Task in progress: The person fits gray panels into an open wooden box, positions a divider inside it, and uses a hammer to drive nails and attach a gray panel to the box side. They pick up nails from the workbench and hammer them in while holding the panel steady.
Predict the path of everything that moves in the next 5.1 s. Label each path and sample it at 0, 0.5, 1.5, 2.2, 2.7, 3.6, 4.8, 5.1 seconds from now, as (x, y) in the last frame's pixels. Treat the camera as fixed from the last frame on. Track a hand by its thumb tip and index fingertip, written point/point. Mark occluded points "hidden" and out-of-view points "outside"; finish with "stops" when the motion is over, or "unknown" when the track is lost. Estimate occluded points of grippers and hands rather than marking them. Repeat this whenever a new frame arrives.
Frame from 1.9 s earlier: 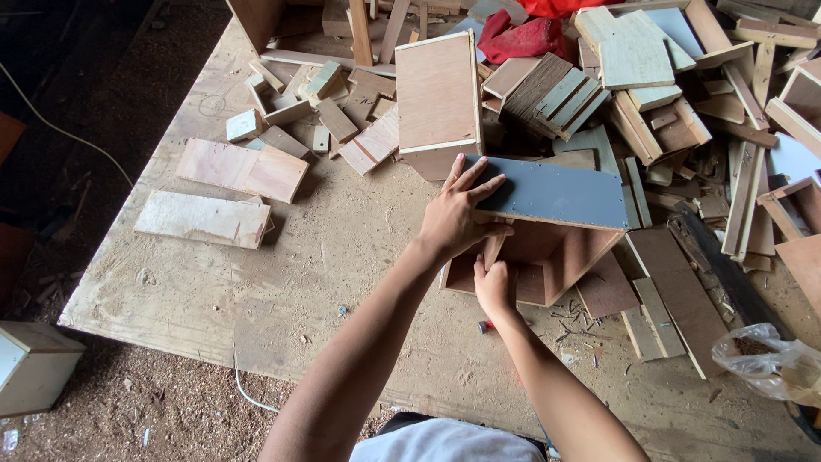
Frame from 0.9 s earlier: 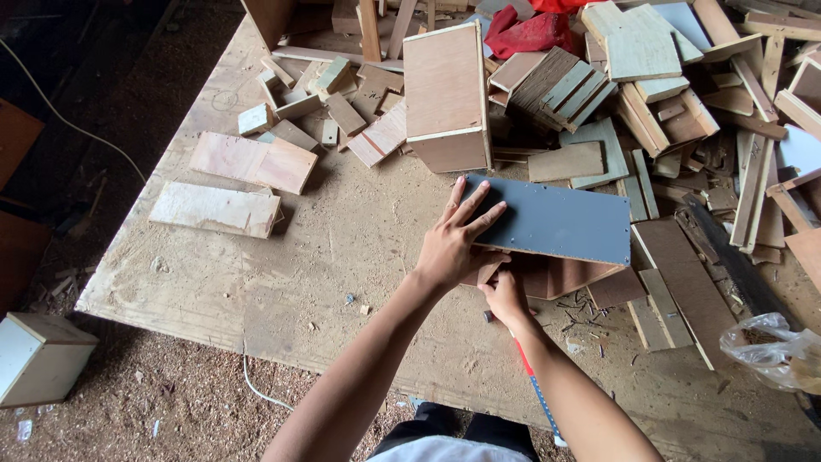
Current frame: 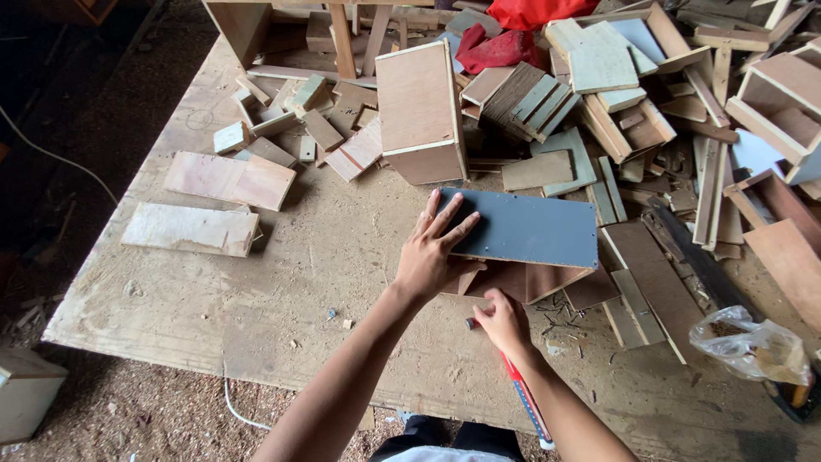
red claw hammer: (512, 368) (502, 333) (480, 337) (480, 337) (480, 337) (486, 345) (484, 334) (484, 334)
right hand: (472, 309)/(485, 299) (501, 344)/(504, 333) (469, 327)/(478, 294) (453, 273)/(463, 255) (451, 271)/(462, 251) (491, 354)/(499, 359) (459, 263)/(463, 259) (460, 262)/(463, 258)

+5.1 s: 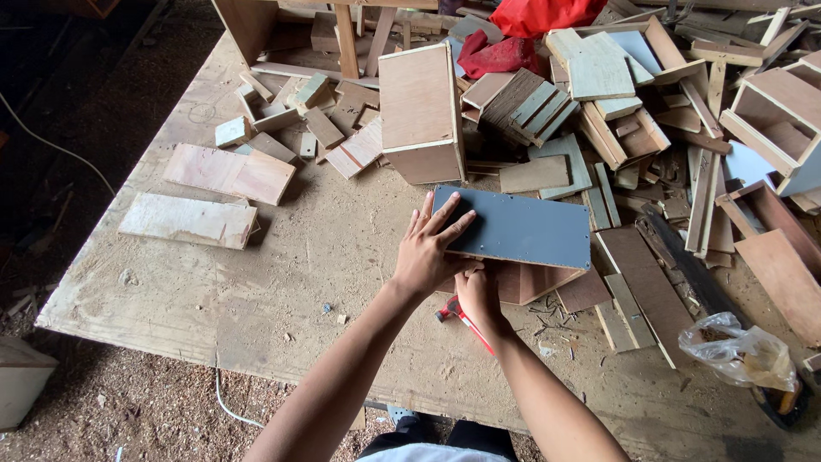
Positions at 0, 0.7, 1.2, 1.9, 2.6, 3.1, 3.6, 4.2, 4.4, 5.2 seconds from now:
red claw hammer: (475, 332) (482, 338) (512, 339) (540, 276) (538, 296) (497, 354) (503, 352) (543, 265) (532, 274) (520, 267)
right hand: (456, 264)/(458, 259) (485, 353)/(491, 341) (531, 363)/(531, 364) (554, 301)/(557, 305) (535, 325)/(545, 350) (499, 363)/(524, 372) (506, 369)/(511, 357) (550, 286)/(557, 303) (542, 288)/(550, 302) (538, 283)/(547, 299)

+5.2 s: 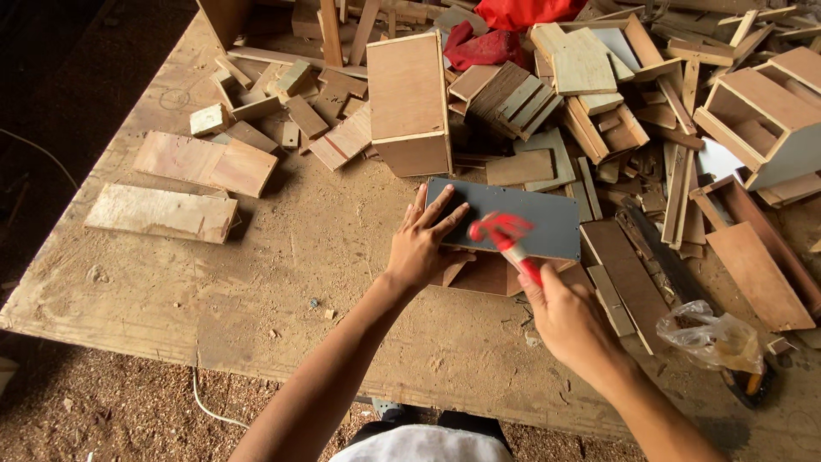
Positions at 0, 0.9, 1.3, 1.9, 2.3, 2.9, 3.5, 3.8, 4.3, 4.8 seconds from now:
red claw hammer: (520, 259) (521, 259) (519, 259) (519, 267) (557, 247) (540, 254) (525, 259) (536, 258) (539, 257) (515, 263)

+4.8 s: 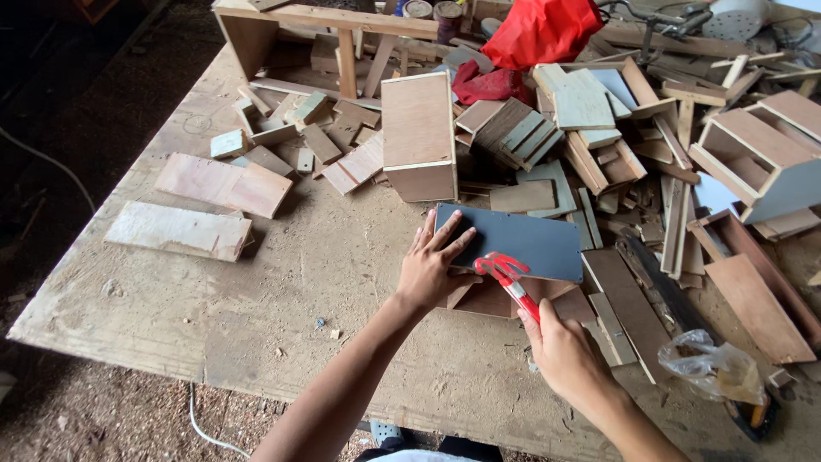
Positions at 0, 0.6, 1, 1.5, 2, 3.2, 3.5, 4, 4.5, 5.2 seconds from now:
wooden box with gray side panels: (507, 259) (507, 259) (507, 258) (506, 259) (507, 257) (507, 254) (507, 255) (506, 260) (507, 259) (502, 240)
red claw hammer: (518, 293) (543, 271) (542, 277) (525, 285) (560, 267) (531, 273) (534, 276) (524, 286) (545, 280) (524, 376)
left hand: (480, 281)/(475, 228) (479, 284)/(474, 230) (479, 282)/(474, 229) (478, 285)/(473, 230) (478, 282)/(474, 228) (482, 279)/(474, 226) (481, 283)/(473, 226) (481, 285)/(471, 227) (482, 286)/(472, 227) (451, 226)/(474, 191)
right hand: (525, 316)/(532, 320) (552, 296)/(556, 311) (537, 300)/(540, 314) (534, 308)/(538, 319) (555, 293)/(556, 308) (538, 299)/(546, 314) (542, 290)/(542, 306) (534, 310)/(539, 317) (540, 303)/(542, 309) (519, 388)/(527, 408)

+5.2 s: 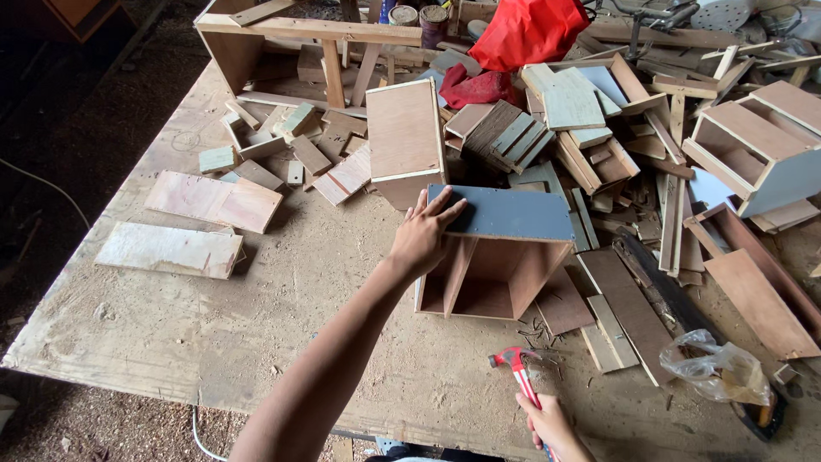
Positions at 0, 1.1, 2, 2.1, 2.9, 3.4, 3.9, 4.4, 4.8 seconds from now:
wooden box with gray side panels: (494, 250) (492, 234) (507, 267) (503, 268) (493, 269) (423, 267) (447, 261) (457, 269) (456, 274)
wooden divider panel: (459, 273) (465, 248) (455, 309) (453, 309) (467, 311) (415, 294) (455, 283) (466, 298) (465, 305)
left hand: (443, 238)/(464, 201) (447, 215)/(463, 179) (483, 299)/(478, 219) (473, 306)/(483, 220) (483, 292)/(465, 219) (392, 261)/(356, 246) (374, 290)/(380, 297) (377, 250)/(360, 229) (409, 245)/(414, 220)
right hand: (520, 397)/(529, 417) (452, 280)/(455, 302) (438, 313)/(454, 310) (442, 331)/(460, 321) (442, 347)/(444, 350) (460, 332)/(462, 333) (535, 270)/(537, 268) (505, 253)/(501, 243) (501, 271)/(496, 260)

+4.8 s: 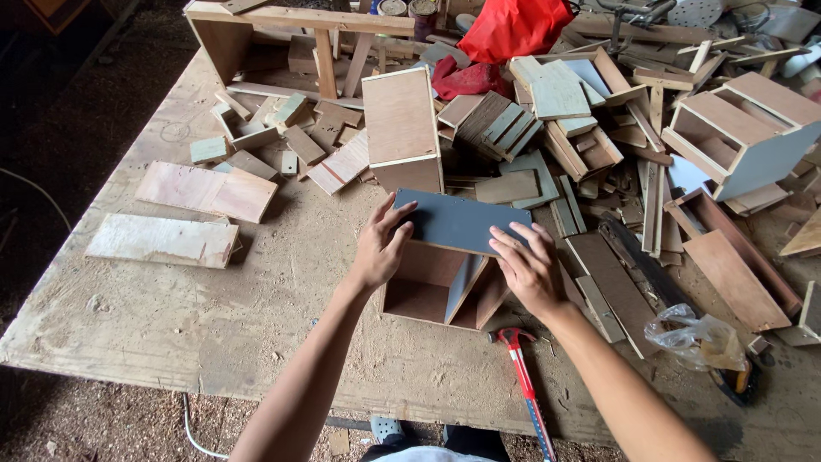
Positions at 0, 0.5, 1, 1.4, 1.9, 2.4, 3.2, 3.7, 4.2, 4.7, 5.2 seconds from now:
wooden box with gray side panels: (455, 254) (461, 267) (463, 271) (454, 271) (455, 269) (455, 267) (455, 263) (452, 266) (450, 271) (450, 277) (445, 277)
wooden divider panel: (464, 285) (467, 302) (464, 300) (459, 309) stops
left hand: (410, 226)/(414, 202) (425, 252)/(397, 219) (467, 260)/(460, 223) (459, 285)/(453, 245) (461, 288)/(455, 247) (485, 300)/(484, 247) (479, 287)/(485, 242) (477, 296)/(484, 249) (479, 299)/(482, 255) (500, 335)/(492, 256) (571, 355)/(573, 326)
right hand: (497, 252)/(493, 240) (515, 272)/(525, 245) (473, 315)/(495, 296) (455, 283)/(469, 250) (457, 282)/(467, 252) (462, 274)/(460, 251) (457, 273)/(461, 251) (449, 291)/(461, 264) (471, 320)/(474, 307) (500, 382)/(505, 368) (565, 374)/(563, 372)

